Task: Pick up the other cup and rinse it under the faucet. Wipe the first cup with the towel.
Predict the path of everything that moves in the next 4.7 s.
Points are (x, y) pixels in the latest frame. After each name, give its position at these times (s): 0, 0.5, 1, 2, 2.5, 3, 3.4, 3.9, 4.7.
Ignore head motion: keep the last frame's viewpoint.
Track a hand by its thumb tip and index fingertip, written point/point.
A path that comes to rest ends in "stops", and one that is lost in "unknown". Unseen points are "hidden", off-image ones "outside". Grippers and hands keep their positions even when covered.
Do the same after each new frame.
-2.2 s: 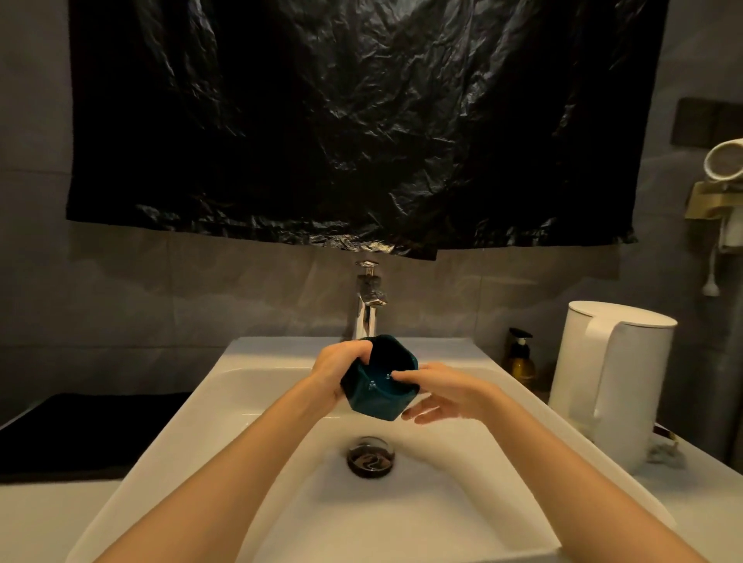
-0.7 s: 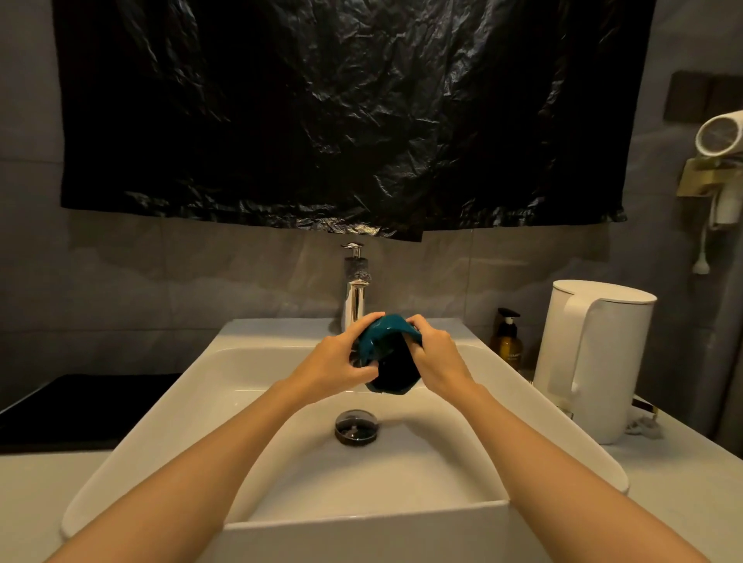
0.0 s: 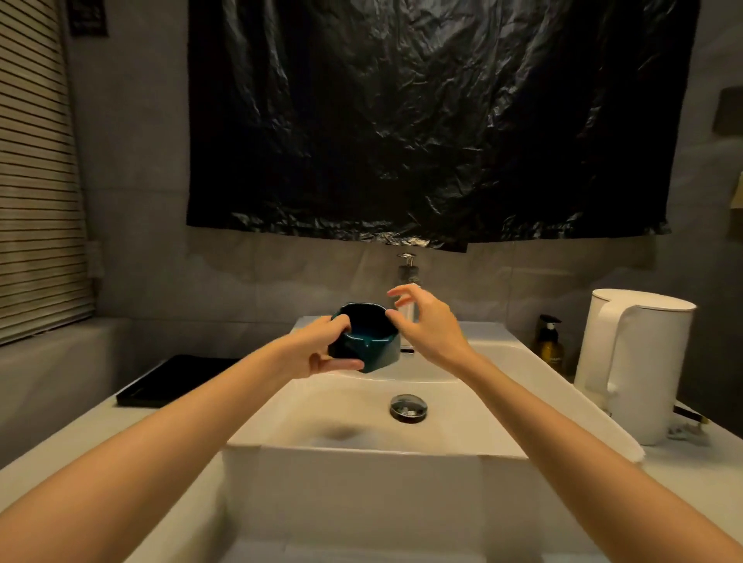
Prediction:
dark teal faceted ceramic cup: (366, 337) (236, 345) (125, 422) (114, 484) (131, 479) stops
dark teal faceted ceramic cup: hidden outside outside outside outside (142, 397) (331, 338) (413, 329) (433, 347)
left hand: (354, 329)/(358, 326) (221, 333)/(224, 343) (69, 391)/(80, 403) outside/(4, 490) outside (111, 416)/(114, 373) (324, 374)/(308, 299) (386, 357)/(400, 301) (425, 355)/(399, 318)
right hand: (387, 308)/(388, 294) (241, 368)/(242, 352) (111, 443)/(122, 422) (46, 517)/(66, 493) (14, 557)/(38, 562) (182, 358)/(198, 365) (367, 327)/(361, 307) (428, 338)/(435, 293) (495, 339)/(487, 318)

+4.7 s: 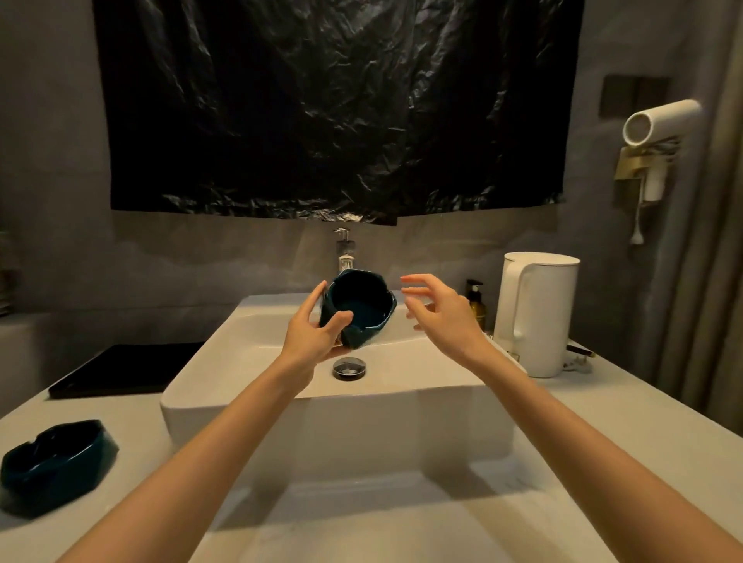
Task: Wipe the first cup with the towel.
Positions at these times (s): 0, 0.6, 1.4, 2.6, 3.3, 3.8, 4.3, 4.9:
dark teal faceted ceramic cup: (359, 308) (385, 351) (375, 337) (369, 334) (373, 332) (372, 336) stops
small stained yellow cloth: (582, 455) (570, 459) (372, 326) (370, 343) (362, 333) (362, 328) (374, 343) (390, 358)
left hand: (350, 314)/(328, 284) (377, 345)/(371, 322) (367, 335)/(358, 312) (356, 331)/(347, 314) (359, 326)/(354, 315) (363, 332)/(354, 316) (354, 332)/(343, 315) (361, 335)/(350, 311)
right hand: (406, 294)/(401, 277) (571, 464)/(566, 447) (376, 323)/(382, 317) (375, 347)/(362, 337) (362, 331)/(352, 322) (357, 324)/(355, 315) (375, 340)/(365, 327) (374, 350)/(373, 346)

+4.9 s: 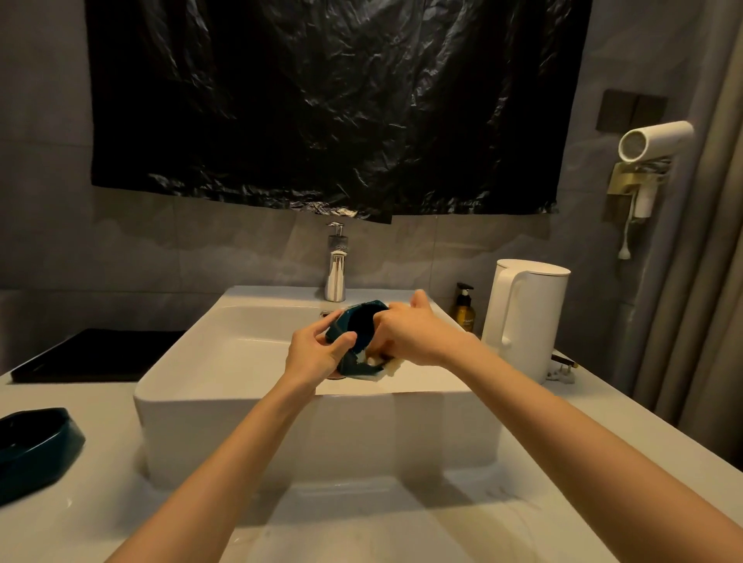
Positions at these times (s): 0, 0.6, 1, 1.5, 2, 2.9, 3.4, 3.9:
dark teal faceted ceramic cup: (361, 339) (366, 341) (360, 334) (352, 321) (343, 300) (340, 307) (342, 315) (340, 317)
small stained yellow cloth: (382, 360) (367, 347) (359, 348) (411, 296) (356, 321) (355, 332) (357, 342) (354, 343)
left hand: (352, 334)/(342, 309) (356, 328)/(351, 313) (349, 329)/(338, 310) (336, 319)/(327, 301) (332, 297)/(319, 278) (334, 305)/(317, 273) (334, 309)/(322, 280) (333, 300)/(321, 278)
right hand: (365, 350)/(363, 346) (355, 325)/(350, 317) (358, 335)/(349, 325) (417, 277)/(416, 272) (361, 301)/(354, 294) (361, 307)/(357, 316) stops

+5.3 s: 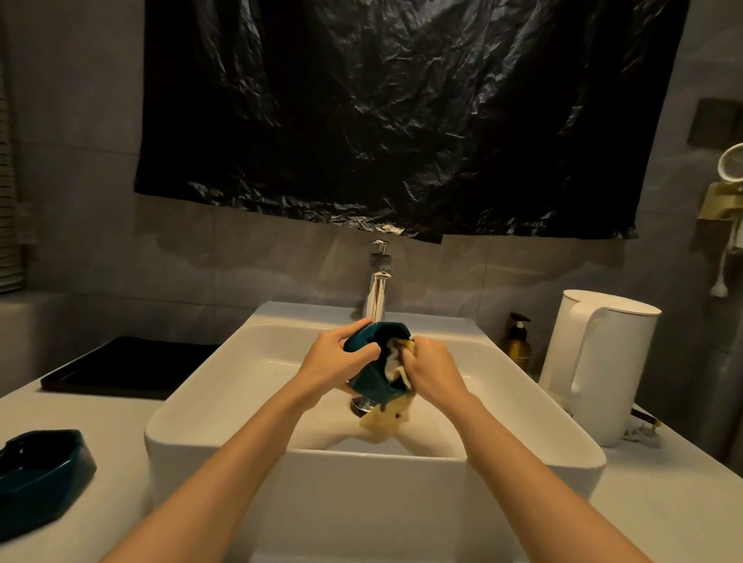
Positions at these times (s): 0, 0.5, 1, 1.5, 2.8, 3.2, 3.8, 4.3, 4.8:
right hand: (405, 343)/(402, 353) (408, 343)/(401, 353) (406, 345)/(404, 352) (394, 358)/(390, 353) (392, 364)/(393, 356) (389, 361)/(388, 352) (394, 359)/(391, 349) (391, 356)/(388, 355) (389, 367)/(386, 356)

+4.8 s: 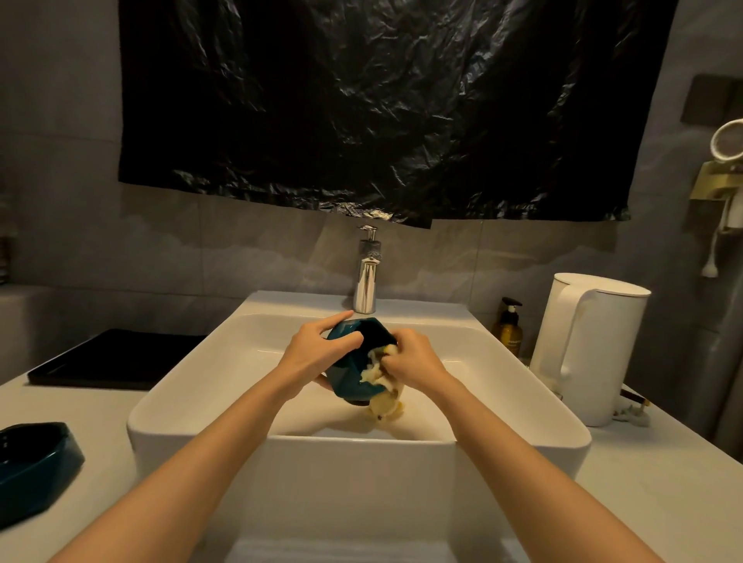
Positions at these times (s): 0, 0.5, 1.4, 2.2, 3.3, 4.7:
dark teal faceted ceramic cup: (361, 359) (361, 337) (359, 358) (369, 356) (394, 314) (339, 325)
small stained yellow cloth: (382, 383) (371, 383) (380, 383) (389, 378) (403, 328) (363, 309)
left hand: (360, 330)/(351, 310) (361, 333)/(343, 298) (358, 332)/(354, 324) (366, 346)/(364, 316) (364, 310)/(388, 326) (337, 305)/(340, 307)
right hand: (378, 353)/(376, 342) (377, 351)/(381, 330) (379, 357)/(370, 339) (389, 336)/(387, 335) (409, 318)/(422, 295) (353, 327)/(345, 316)

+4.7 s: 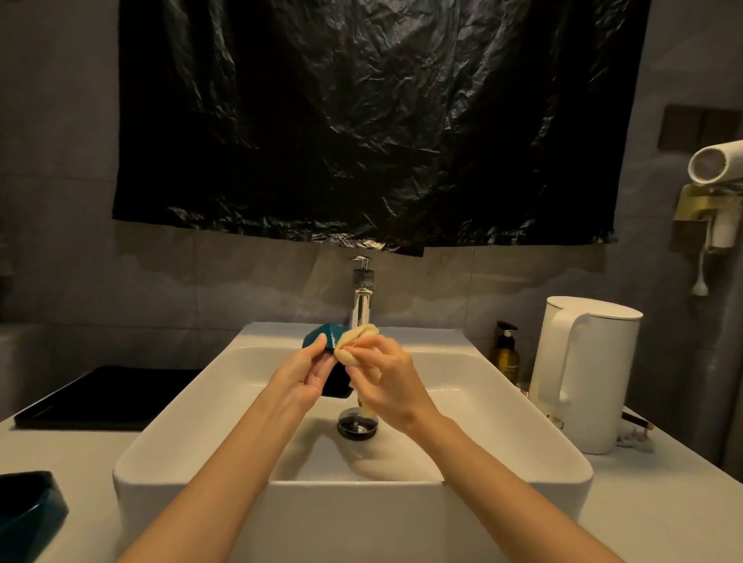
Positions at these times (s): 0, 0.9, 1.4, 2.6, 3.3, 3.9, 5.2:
dark teal faceted ceramic cup: (333, 359) (341, 357) (341, 366) (351, 366) (361, 369) stops
small stained yellow cloth: (356, 342) (368, 320) (357, 336) (358, 337) (360, 339) (364, 334) (373, 335)
left hand: (331, 339)/(333, 340) (333, 335)/(341, 336) (343, 343)/(350, 344) (364, 355)/(362, 352) (376, 363)/(376, 353) (381, 366)/(383, 354) (381, 371)/(380, 356)
right hand: (347, 361)/(338, 350) (362, 348)/(351, 323) (366, 357)/(346, 331) (374, 352)/(350, 337) (378, 345)/(357, 330) (376, 339)/(351, 332) (371, 334)/(353, 320)

